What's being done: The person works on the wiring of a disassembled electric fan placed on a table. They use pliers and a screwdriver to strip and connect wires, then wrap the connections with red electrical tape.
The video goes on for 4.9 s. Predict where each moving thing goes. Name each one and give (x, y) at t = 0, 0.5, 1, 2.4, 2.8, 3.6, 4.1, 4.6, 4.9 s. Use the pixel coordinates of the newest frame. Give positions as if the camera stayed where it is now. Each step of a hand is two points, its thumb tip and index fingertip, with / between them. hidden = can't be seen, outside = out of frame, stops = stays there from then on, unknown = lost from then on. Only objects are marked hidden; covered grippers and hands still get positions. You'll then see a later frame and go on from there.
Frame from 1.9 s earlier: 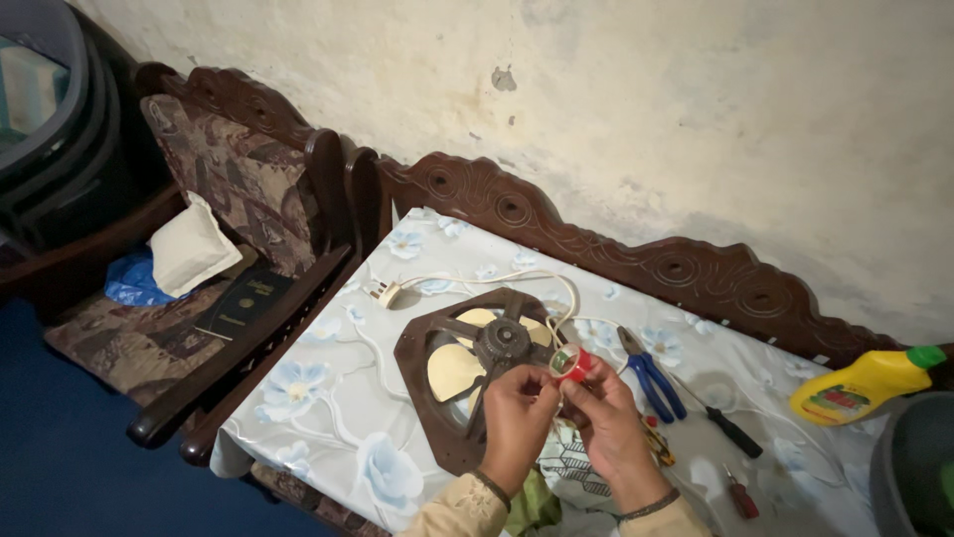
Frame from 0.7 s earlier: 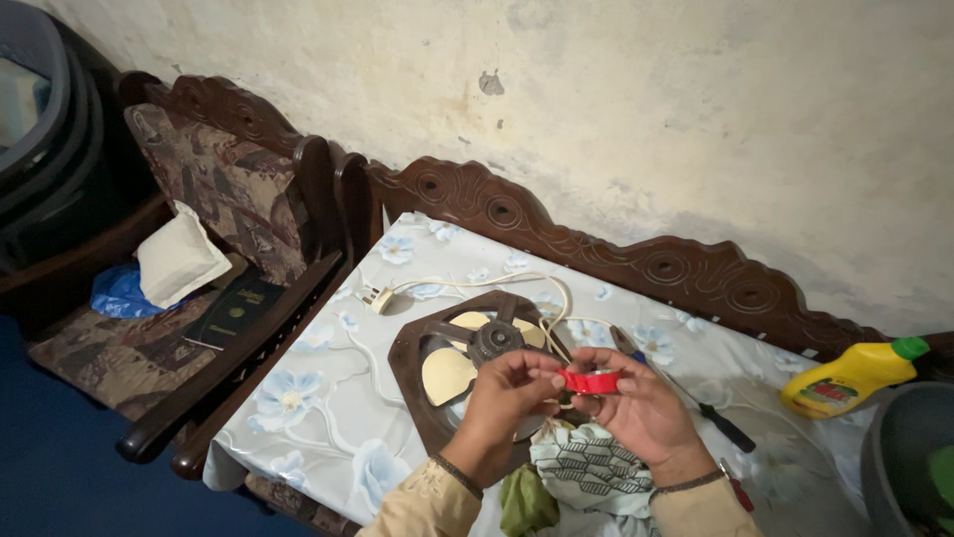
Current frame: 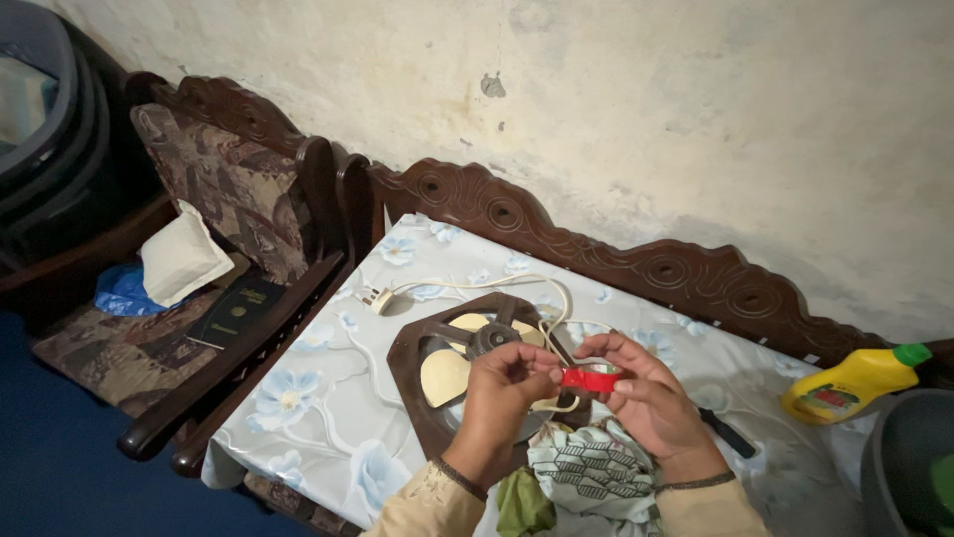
red electrical tape roll: (599, 382) (602, 410) hidden hidden hidden hidden hidden hidden hidden
strip of red tape: hidden (524, 379) (533, 432) (527, 403) (533, 392) (527, 399) (532, 394) stops
left hand: (553, 377)/(553, 363) (508, 378)/(499, 361) (526, 434)/(515, 419) (521, 407)/(525, 407) (519, 403)/(525, 401) (521, 402)/(523, 398) (523, 406)/(523, 397) (523, 407)/(526, 394) (529, 401)/(533, 395)
right hand: (623, 385)/(588, 345) (596, 418)/(608, 402) (542, 435)/(537, 426) (527, 405)/(529, 398) (529, 399)/(531, 383) (529, 403)/(530, 399) (537, 394)/(541, 388) stops

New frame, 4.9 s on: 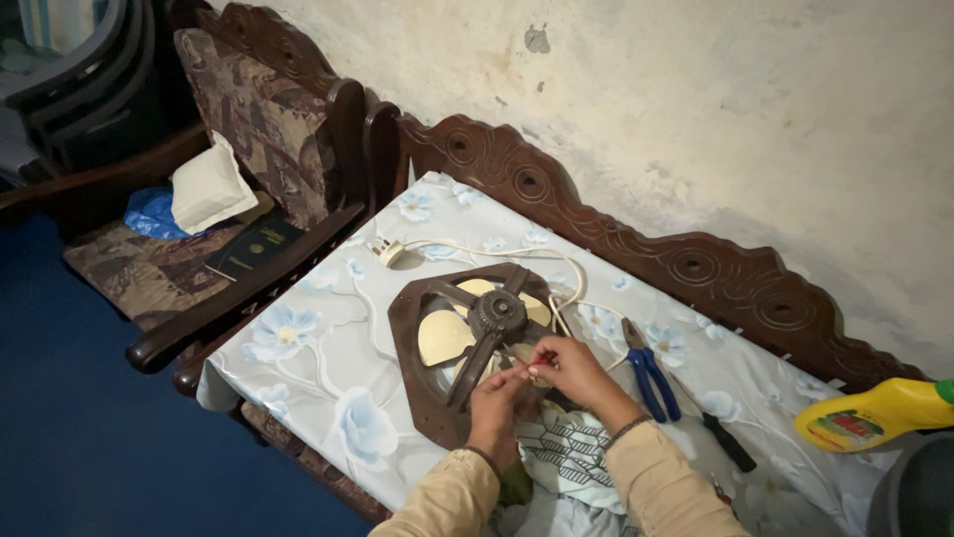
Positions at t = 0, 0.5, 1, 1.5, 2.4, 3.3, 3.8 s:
left hand: (525, 374)/(530, 369) (517, 372)/(521, 369) (513, 369)/(518, 366) (514, 374)/(515, 364) (522, 369)/(514, 360) (519, 363)/(514, 357) (521, 368)/(524, 365)
right hand: (532, 370)/(535, 366) (531, 365)/(542, 343) (526, 368)/(527, 359) stops

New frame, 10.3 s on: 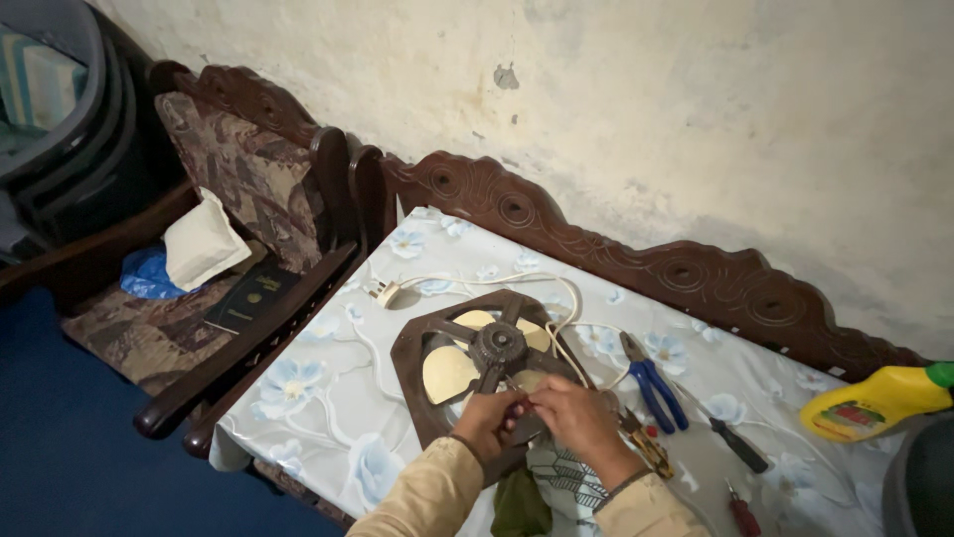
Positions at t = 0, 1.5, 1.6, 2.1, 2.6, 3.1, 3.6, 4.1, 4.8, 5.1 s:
red electrical tape roll: hidden hidden hidden hidden (605, 406) (606, 389) (586, 391) (592, 397) (606, 405) (607, 406)
left hand: (521, 393)/(518, 404) (530, 394)/(534, 404) (529, 394)/(537, 403) (528, 395)/(532, 397) (533, 413)/(537, 409) (576, 426)/(573, 401) (587, 415)/(588, 393) (605, 422)/(601, 411) (617, 433)/(620, 427) (615, 432)/(624, 419)
right hand: (538, 407)/(535, 399) (547, 413)/(546, 391) (540, 414)/(546, 403) (547, 414)/(550, 404) (612, 427)/(612, 413) (611, 405)/(609, 398) (591, 415)/(588, 381) (612, 417)/(610, 404) (621, 424)/(618, 399) (623, 429)/(620, 404)

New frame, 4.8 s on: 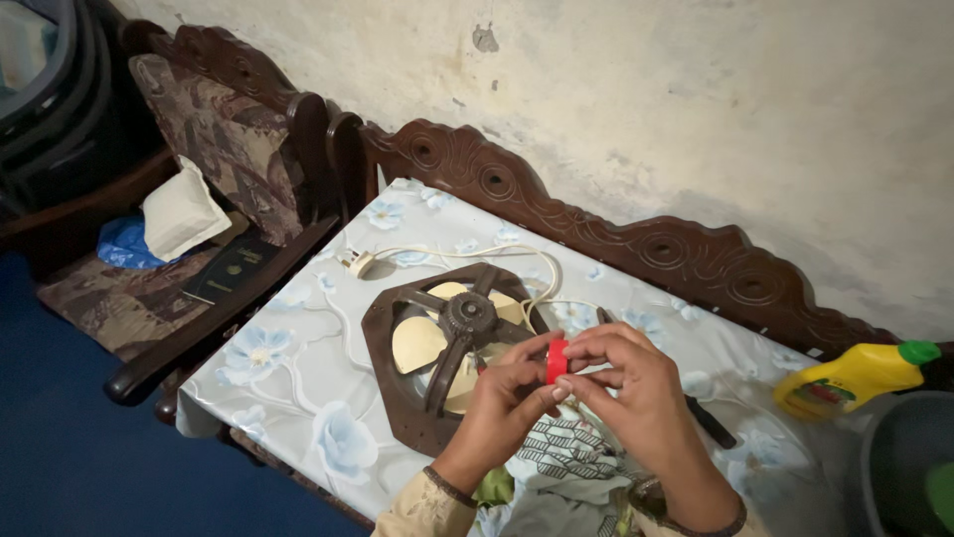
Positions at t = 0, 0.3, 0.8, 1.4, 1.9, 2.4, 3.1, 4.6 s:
red electrical tape roll: (556, 361) (554, 360) (543, 350) (506, 343) (494, 339) (488, 336) (503, 398) (484, 372)
left hand: (564, 388)/(570, 383) (562, 386)/(573, 374) (549, 384)/(543, 376) (511, 368)/(503, 352) (499, 365)/(488, 349) (470, 352)/(466, 363) (490, 407)/(494, 427) (547, 383)/(547, 373)
right hand: (569, 379)/(566, 354) (566, 381)/(565, 357) (555, 371)/(549, 360) (516, 354)/(511, 341) (510, 330)/(512, 327) (510, 327)/(514, 322) (504, 392)/(506, 384) (493, 360)/(493, 352)

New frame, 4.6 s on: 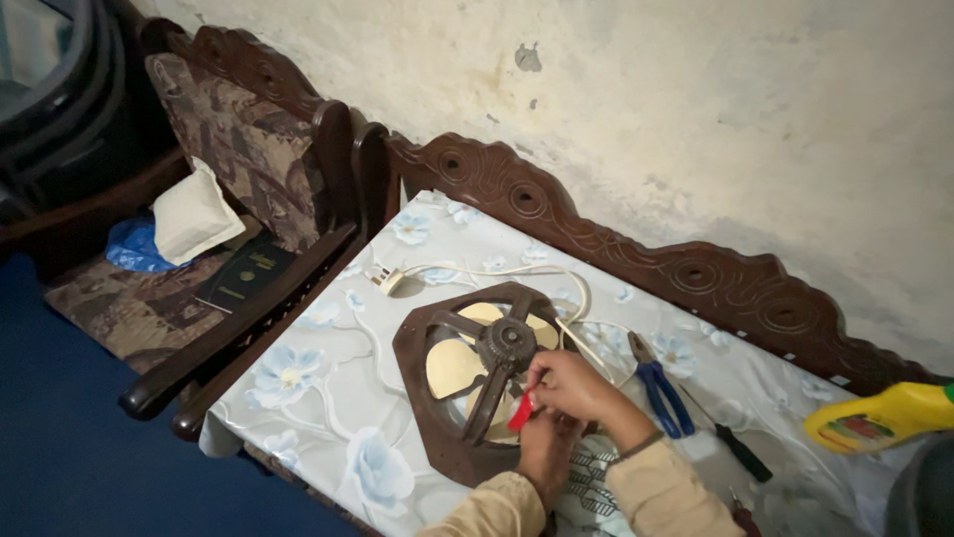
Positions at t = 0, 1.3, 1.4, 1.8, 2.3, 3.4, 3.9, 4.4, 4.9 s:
red electrical tape roll: (523, 409) (521, 391) (520, 392) (520, 397) (518, 398) (531, 393) (528, 383) (527, 379) (535, 370)
left hand: (583, 418)/(581, 408) (552, 415)/(563, 406) (555, 406)/(561, 408) (552, 409)/(561, 405) (554, 412)/(563, 404) (521, 395)/(528, 385) (532, 393)/(531, 385) stops
right hand: (532, 397)/(533, 388) (522, 369)/(531, 362) (524, 370)/(532, 365) (520, 378)/(527, 376) (520, 382)/(527, 381) (543, 389)/(538, 377) (538, 388)/(532, 372) (532, 381)/(546, 367) (530, 383)/(539, 382)

